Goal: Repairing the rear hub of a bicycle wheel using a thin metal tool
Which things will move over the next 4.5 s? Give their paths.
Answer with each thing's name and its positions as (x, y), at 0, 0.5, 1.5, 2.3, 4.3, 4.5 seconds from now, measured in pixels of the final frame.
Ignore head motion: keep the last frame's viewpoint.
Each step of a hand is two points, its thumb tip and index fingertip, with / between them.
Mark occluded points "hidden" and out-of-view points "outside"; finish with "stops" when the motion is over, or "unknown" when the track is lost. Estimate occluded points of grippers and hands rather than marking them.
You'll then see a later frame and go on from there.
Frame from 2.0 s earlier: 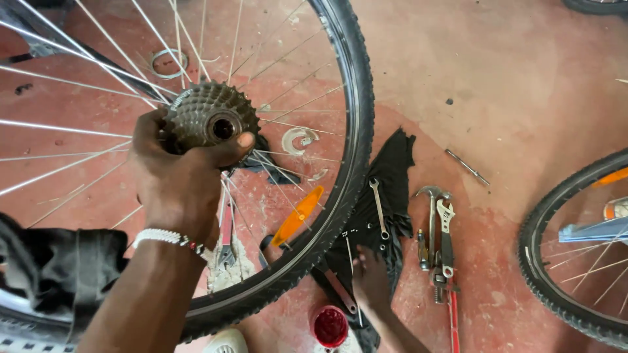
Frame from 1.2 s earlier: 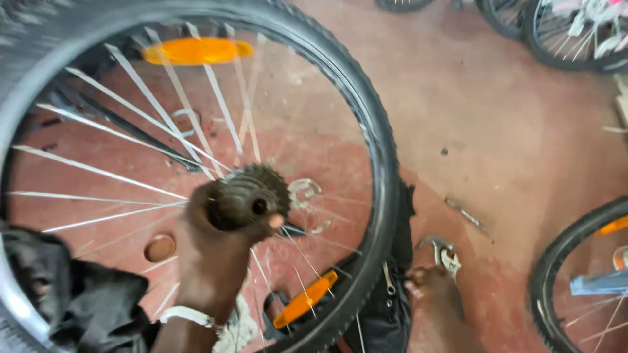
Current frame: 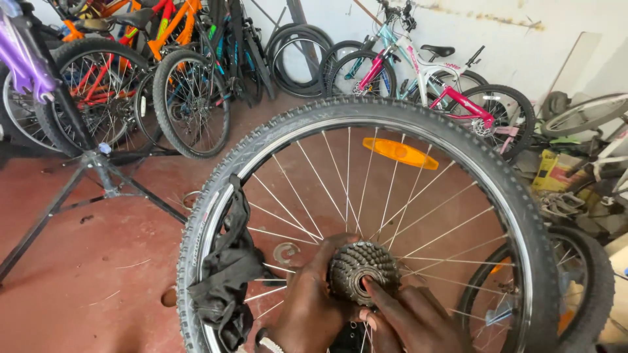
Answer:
bicycle rear wheel with sprockets and black rag: (363, 263) (364, 276) (362, 276) (362, 270) (295, 225) (293, 224)
left hand: (356, 312)/(357, 243) (361, 330)/(366, 256) (362, 332)/(366, 256) (379, 335)/(351, 252) (332, 253)/(305, 217) (328, 251)/(303, 215)
right hand: (370, 322)/(369, 286) (366, 349)/(374, 301) (377, 348)/(385, 305) (418, 349)/(438, 316) unknown

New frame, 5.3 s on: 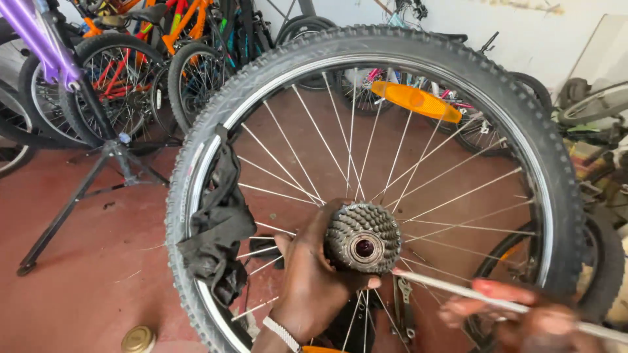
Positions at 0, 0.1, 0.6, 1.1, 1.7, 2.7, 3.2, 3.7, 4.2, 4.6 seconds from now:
bicycle rear wheel with sprockets and black rag: (368, 221) (367, 231) (357, 254) (357, 251) (357, 248) (357, 250) (362, 258) (364, 254) (361, 246) (365, 249)
thin metal screwdriver shaft: (510, 306) (503, 323) outside outside outside outside outside (295, 325) (295, 319) (298, 323)
left hand: (375, 292)/(352, 204) (369, 302)/(351, 213) (352, 319)/(339, 233) (346, 312)/(339, 234) (348, 312)/(339, 234) (348, 312)/(342, 235) (328, 268)/(335, 282) (323, 261)/(331, 276) (321, 254)/(329, 276) (325, 257)/(334, 279)
right hand: (547, 314)/(490, 289) (497, 320)/(458, 296) outside/(392, 329) (361, 341)/(369, 314) (385, 350)/(382, 325) (370, 335)/(372, 312) (363, 349)/(376, 311) (347, 331)/(362, 291) (343, 304)/(357, 287) (333, 320)/(359, 273)

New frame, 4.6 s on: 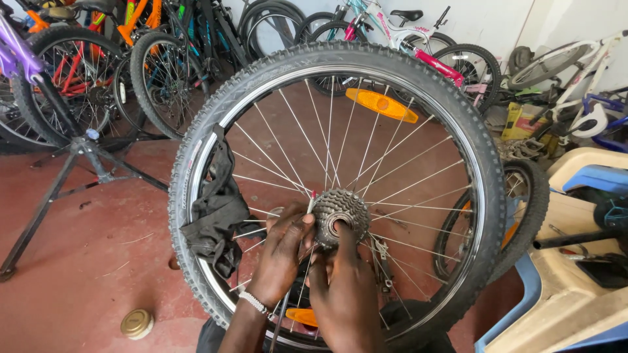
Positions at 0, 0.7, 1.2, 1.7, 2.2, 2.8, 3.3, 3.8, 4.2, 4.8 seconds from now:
bicycle rear wheel with sprockets and black rag: (339, 206) (336, 211) (332, 217) (331, 211) (338, 214) (294, 204) (269, 197) (264, 211) stops
thin metal screwdriver shaft: (291, 273) (297, 279) (300, 282) (294, 268) (299, 251) (281, 216) (262, 217) (262, 233) (267, 232) (272, 231)
left hand: (306, 217)/(316, 235) (304, 219)/(312, 254) (301, 215)/(318, 222) (314, 216)/(313, 250) (339, 221)/(312, 214) (318, 217)/(296, 198) (289, 203)/(264, 196) (287, 222)/(262, 216) (290, 224)/(268, 217) (299, 228)/(277, 222)
right hand: (319, 265)/(336, 226) (333, 276)/(339, 255) (306, 294)/(325, 266) (311, 278)/(320, 261) (341, 280)/(362, 268) (334, 267)/(334, 259) outside/(382, 351) outside (364, 282)/(361, 277) (369, 271)/(366, 261)

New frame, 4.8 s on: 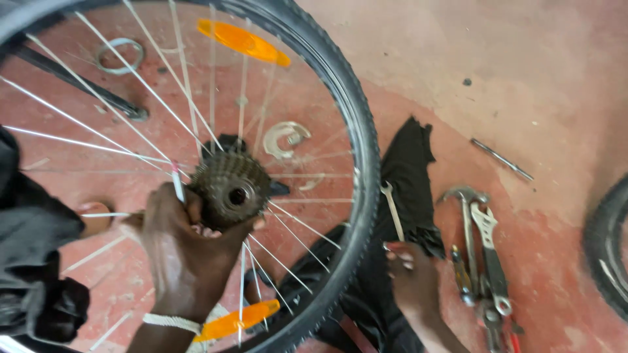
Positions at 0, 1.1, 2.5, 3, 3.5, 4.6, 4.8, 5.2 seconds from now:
bicycle rear wheel with sprockets and black rag: (186, 186) (159, 159) (165, 172) (162, 174) (146, 159) hidden hidden hidden
thin metal screwdriver shaft: (191, 235) (162, 206) (177, 212) (168, 210) (148, 197) hidden hidden hidden
left hand: (262, 223)/(205, 216) (241, 228)/(193, 197) (232, 242)/(200, 198) (245, 243)/(200, 198) (240, 226)/(172, 187) unknown
right hand: (393, 267)/(392, 250) (244, 255)/(231, 207) (244, 248)/(242, 214) (248, 241)/(243, 225) (356, 262)/(340, 273) unknown

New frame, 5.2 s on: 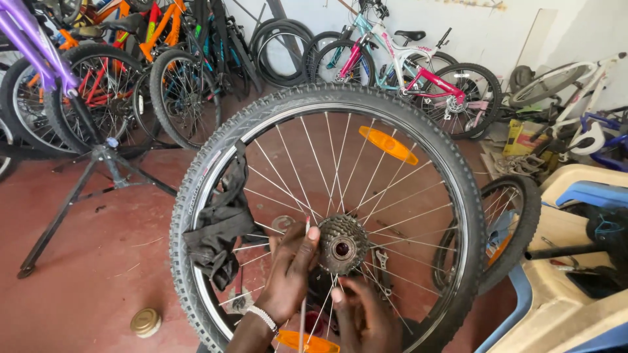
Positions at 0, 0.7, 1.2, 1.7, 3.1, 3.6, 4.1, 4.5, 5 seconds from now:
thin metal screwdriver shaft: (304, 289) (300, 302) (313, 291) (403, 298) (416, 286) (406, 297) (403, 291) (413, 287) (432, 318)
left hand: (314, 236)/(315, 271) (316, 240)/(309, 279) (307, 231)/(314, 270) (333, 255)/(313, 291) (337, 279)/(308, 290) (337, 277)/(308, 290) (337, 277)/(308, 290) (338, 277)/(309, 290) (330, 266)/(316, 288)
right hand: (338, 301)/(341, 287) (342, 279)/(347, 263) (328, 311)/(334, 288) (396, 303)/(384, 285) (387, 271)/(375, 272) (380, 288)/(368, 272) (381, 283)/(366, 276) (390, 279)/(374, 274) (416, 306)/(394, 289)

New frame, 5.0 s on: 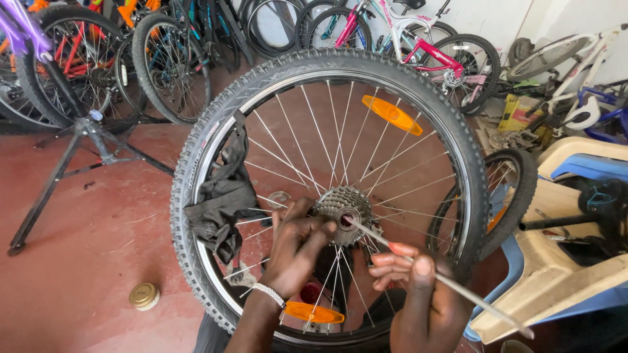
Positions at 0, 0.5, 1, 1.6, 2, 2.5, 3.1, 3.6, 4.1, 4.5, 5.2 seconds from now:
thin metal screwdriver shaft: (437, 276) (395, 287) (421, 242) (420, 260) (394, 285) (389, 272) (414, 294) (420, 231) (423, 244) (407, 271) (462, 288)
left hand: (331, 230)/(317, 252) (322, 213)/(323, 252) (321, 218)/(313, 250) (319, 215)/(313, 248) (318, 219)/(313, 250) (313, 214)/(311, 242) (320, 222)/(315, 250) (324, 220)/(318, 247) (325, 221)/(319, 248) (324, 220)/(317, 249) (349, 254)/(315, 193)
right hand: (421, 264)/(398, 249) (386, 283)/(365, 265) (401, 238)/(386, 234) (391, 243)/(379, 237) (369, 259)/(369, 245) (360, 246)/(359, 233) (379, 263)/(375, 249) (384, 228)/(372, 225) (384, 235)/(372, 232) (372, 250)/(371, 236) (418, 255)/(402, 247)

